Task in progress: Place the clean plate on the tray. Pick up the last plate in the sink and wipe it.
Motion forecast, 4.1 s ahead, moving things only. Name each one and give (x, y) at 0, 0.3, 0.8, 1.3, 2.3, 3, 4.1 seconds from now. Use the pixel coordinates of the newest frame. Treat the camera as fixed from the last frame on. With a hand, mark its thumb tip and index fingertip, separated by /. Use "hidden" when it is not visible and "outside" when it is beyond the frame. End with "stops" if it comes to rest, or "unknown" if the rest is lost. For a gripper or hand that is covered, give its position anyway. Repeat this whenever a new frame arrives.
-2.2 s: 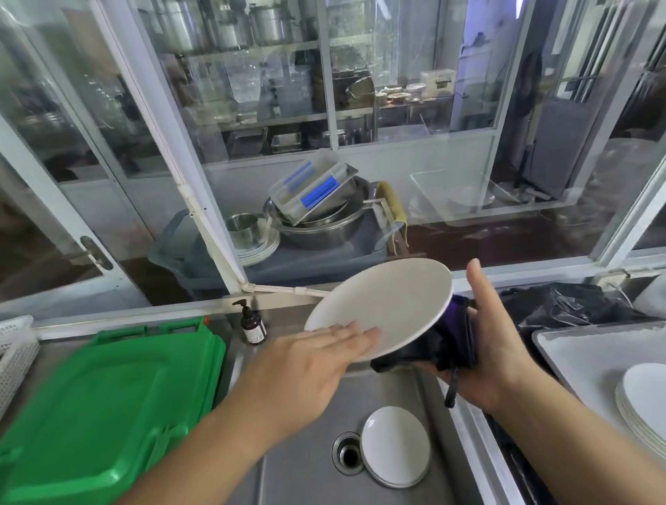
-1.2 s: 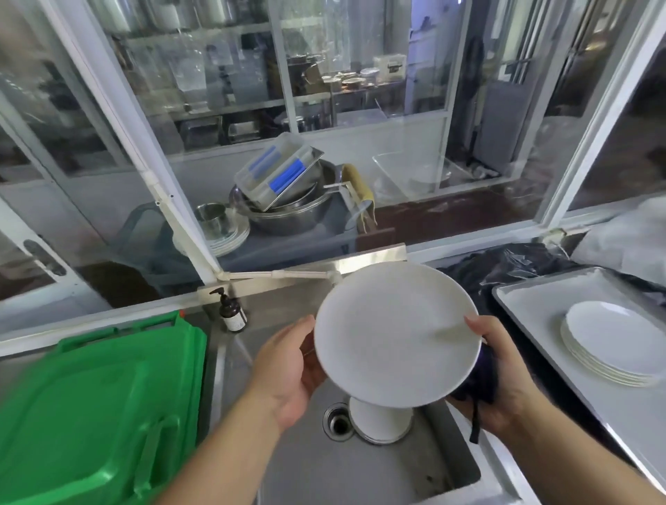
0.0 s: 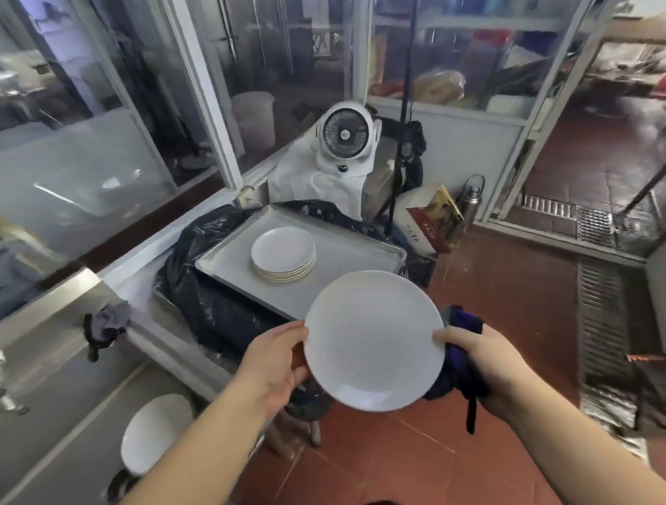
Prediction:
white round plate: (375, 340) (434, 305) (388, 239) (314, 209) (285, 224) (282, 226) (291, 224)
dark purple and gray cloth: (459, 354) (507, 321) (447, 245) (358, 200) (308, 219) (306, 223) (280, 260)
left hand: (310, 335)/(317, 325) (369, 306)/(376, 300) (344, 252)/(349, 249) (285, 235)/(288, 232) (264, 261)/(266, 252) (259, 264)/(267, 257) (253, 339)/(261, 352)
right hand: (434, 335)/(433, 327) (482, 305)/(482, 300) (430, 241)/(435, 237) (348, 205)/(351, 200) (304, 221)/(304, 216) (304, 226)/(304, 221) (274, 266)/(281, 261)

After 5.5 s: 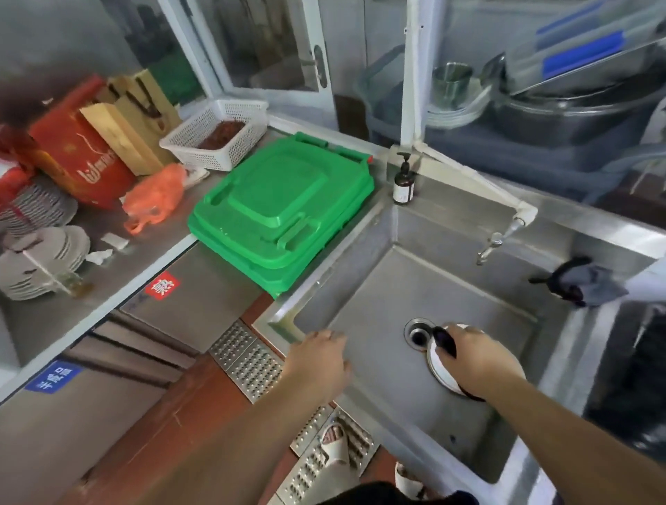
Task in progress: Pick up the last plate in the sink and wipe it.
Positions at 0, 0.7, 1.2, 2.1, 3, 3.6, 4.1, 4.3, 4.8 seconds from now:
white round plate: (468, 361) (468, 361) (468, 361) (469, 353) (450, 336) (428, 288) (450, 240) (447, 221) (446, 201)
dark purple and gray cloth: (445, 344) (475, 372) (469, 390) (473, 402) (474, 396) (472, 339) (491, 221) (484, 218) (433, 147)
left hand: (348, 358)/(342, 341) (403, 330)/(407, 324) (426, 339)/(426, 341) (435, 342)/(437, 344) (427, 336)/(434, 332) (394, 292)/(399, 282) (406, 259)/(416, 237) (406, 241)/(418, 214) (394, 218)/(417, 190)
right hand: (438, 340)/(446, 345) (476, 360)/(475, 380) (466, 384)/(472, 396) (470, 394)/(474, 407) (471, 385)/(477, 399) (485, 323)/(484, 322) (488, 248)/(488, 219) (476, 243)/(479, 211) (433, 172)/(432, 135)

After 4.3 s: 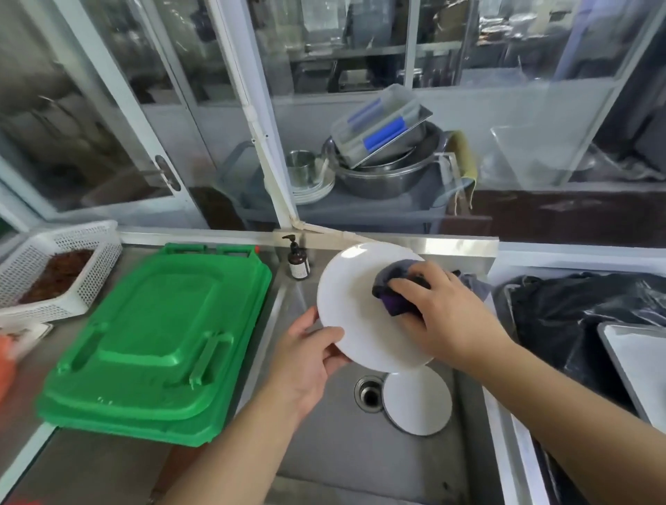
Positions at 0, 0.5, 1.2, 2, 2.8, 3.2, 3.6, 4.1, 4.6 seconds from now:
white round plate: (377, 307) (375, 297) (337, 226) (337, 226) (351, 238) (347, 229) (348, 233) (369, 273) (364, 228)
dark purple and gray cloth: (398, 287) (336, 247) (347, 267) (379, 199) (351, 168) (425, 205) (425, 237) (436, 235) (433, 242)
left hand: (344, 335)/(344, 306) (329, 322)/(341, 291) (308, 264)/(308, 228) (302, 264)/(303, 228) (312, 271)/(316, 234) (309, 269)/(311, 230) (316, 274)/(311, 237) (315, 251)/(329, 245) (323, 246)/(331, 232)
right hand: (402, 312)/(391, 283) (345, 268)/(331, 237) (349, 286)/(336, 260) (380, 210)/(369, 187) (358, 187)/(350, 158) (393, 187)/(419, 186) (404, 229)/(415, 213) (410, 237)/(418, 212) (414, 226)/(434, 218)

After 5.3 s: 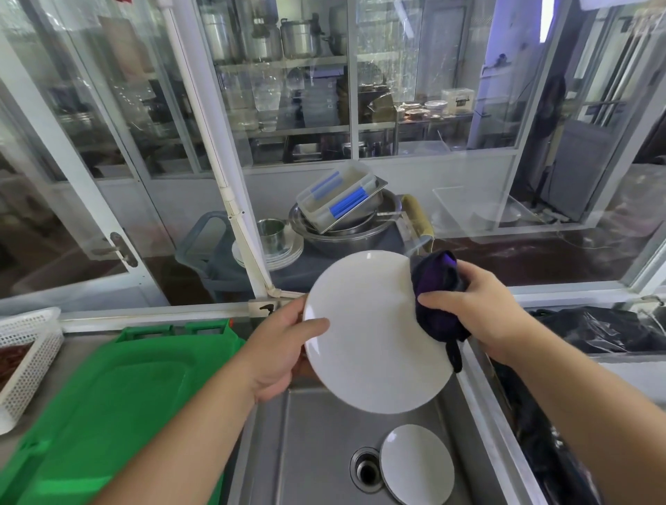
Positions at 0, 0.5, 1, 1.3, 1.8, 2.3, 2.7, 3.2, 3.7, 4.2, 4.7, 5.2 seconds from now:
white round plate: (380, 331) (369, 294) (389, 299) (385, 311) (390, 300) (394, 323) (370, 308) (409, 343) (375, 311) (385, 313) (394, 330) (401, 329)
dark purple and gray cloth: (439, 298) (428, 316) (457, 299) (451, 282) (445, 337) (465, 305) (435, 324) (374, 328) (406, 303) (412, 313) (438, 358) (446, 381)
left hand: (326, 323)/(338, 302) (340, 320)/(332, 288) (336, 322)/(339, 300) (332, 318)/(343, 288) (366, 341)/(350, 308) (339, 343)/(353, 316) (340, 341)/(343, 318) (368, 373)/(378, 324) (348, 352)/(343, 300) (363, 361)/(363, 290) (352, 385)/(406, 338) (317, 333)/(323, 326)
right hand: (419, 300)/(423, 275) (412, 300)/(427, 292) (436, 292)/(453, 277) (427, 280)/(442, 256) (428, 321)/(441, 315) (444, 303)/(456, 279) (416, 328)/(439, 315) (376, 346)/(373, 325) (395, 311)/(406, 293) (412, 279)/(406, 282) (424, 312)/(399, 315) (443, 325)/(416, 314)

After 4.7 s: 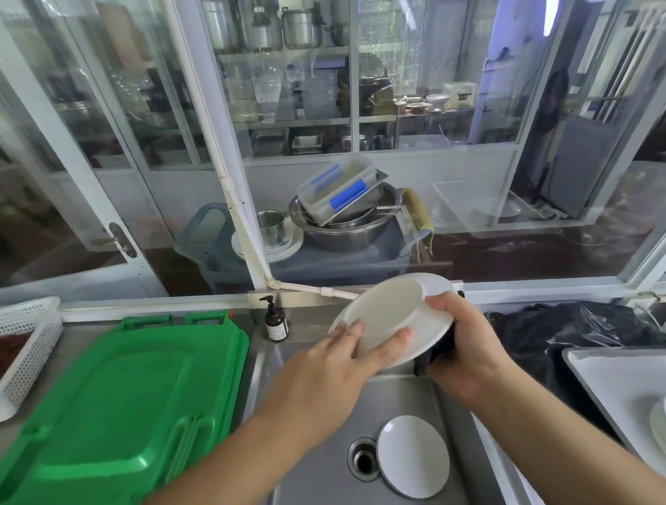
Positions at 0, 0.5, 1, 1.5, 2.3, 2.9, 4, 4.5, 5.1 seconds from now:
white round plate: (393, 319) (401, 319) (391, 339) (364, 350) (381, 361) (357, 322) (367, 315) (385, 315) (390, 323)
dark purple and gray cloth: (437, 347) (444, 369) (436, 403) (456, 314) (380, 288) (426, 323) (439, 329) (460, 309) (468, 329)
left hand: (352, 373)/(405, 327) (317, 322)/(323, 316) (345, 345)/(354, 337) (333, 357)/(335, 333) (354, 369)/(362, 348) (335, 348)/(337, 317) (357, 345)/(349, 312) (332, 320)/(348, 297) (337, 324)/(348, 308)
right hand: (424, 301)/(399, 304) (442, 314)/(416, 303) (431, 338)/(409, 324) (459, 280)/(449, 291) (363, 279)/(366, 273) (421, 303)/(411, 303) (432, 308)/(421, 301) (451, 287)/(429, 282) (462, 307)/(439, 303)

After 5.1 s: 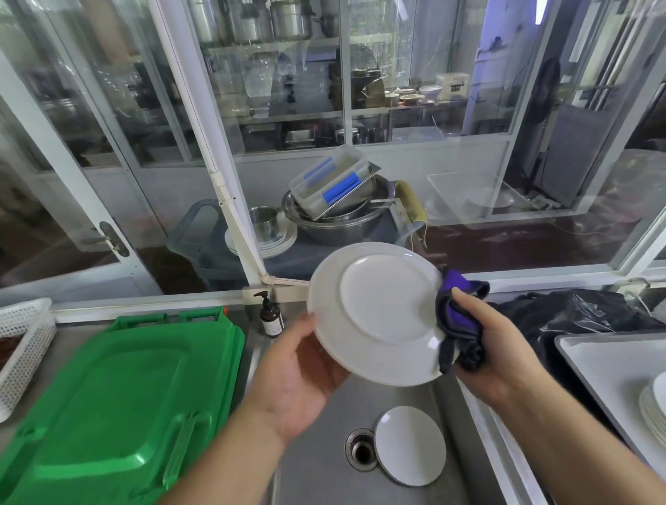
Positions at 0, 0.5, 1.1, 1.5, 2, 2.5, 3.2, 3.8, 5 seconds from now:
white round plate: (382, 313) (383, 308) (390, 312) (386, 313) (378, 318) (382, 306) (390, 327) (372, 311) (395, 304)
dark purple and gray cloth: (459, 318) (455, 312) (463, 322) (464, 299) (440, 340) (456, 306) (393, 295) (389, 344) (423, 341)
left hand: (328, 316)/(340, 300) (332, 319)/(342, 293) (349, 324)/(350, 305) (335, 314)/(341, 287) (359, 339)/(350, 304) (345, 325)/(350, 294) (370, 348)/(377, 320) (356, 339)/(361, 312) (368, 365)/(383, 343)
right hand: (453, 296)/(430, 293) (448, 285)/(425, 283) (460, 301)/(434, 295) (456, 277)/(435, 271) (437, 309)/(427, 310) (451, 280)/(462, 282) (391, 311)/(389, 293) (384, 357)/(390, 347) (432, 299)/(416, 303)

